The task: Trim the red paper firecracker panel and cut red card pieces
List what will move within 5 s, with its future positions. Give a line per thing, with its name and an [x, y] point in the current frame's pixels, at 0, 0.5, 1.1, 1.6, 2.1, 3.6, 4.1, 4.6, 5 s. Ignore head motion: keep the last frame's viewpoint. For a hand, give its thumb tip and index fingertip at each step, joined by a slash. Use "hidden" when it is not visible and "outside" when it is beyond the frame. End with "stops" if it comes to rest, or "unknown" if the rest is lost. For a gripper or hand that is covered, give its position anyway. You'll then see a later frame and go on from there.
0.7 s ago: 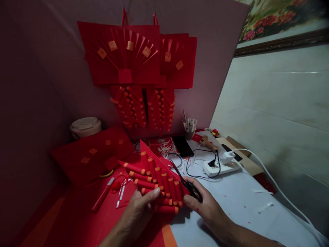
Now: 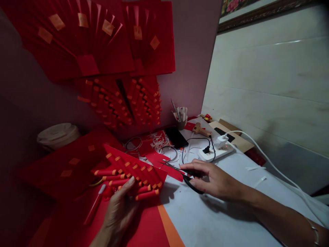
red paper firecracker panel: [131, 175] [125, 173] [126, 173] [126, 173] hidden [126, 174] stops
black-handled scissors: [184, 174] [183, 180] stops
left hand: [135, 182]/[131, 179] [129, 180]/[122, 178] [131, 181]/[126, 175] [130, 181]/[124, 176] unknown
right hand: [189, 183]/[178, 171] [190, 188]/[177, 174] [191, 188]/[177, 176] [190, 188]/[176, 177] [190, 188]/[177, 177] [190, 190]/[177, 180] stops

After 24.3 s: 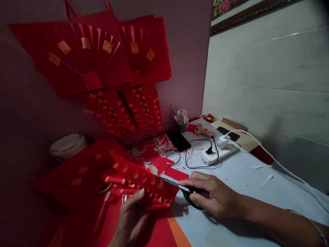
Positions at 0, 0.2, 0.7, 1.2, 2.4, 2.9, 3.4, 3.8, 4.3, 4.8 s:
left hand: [146, 191]/[142, 186] [146, 191]/[143, 184] [148, 191]/[145, 184] [148, 191]/[144, 185] [149, 192]/[144, 188] [149, 193]/[145, 190] [149, 191]/[146, 189] [150, 192]/[147, 187] stops

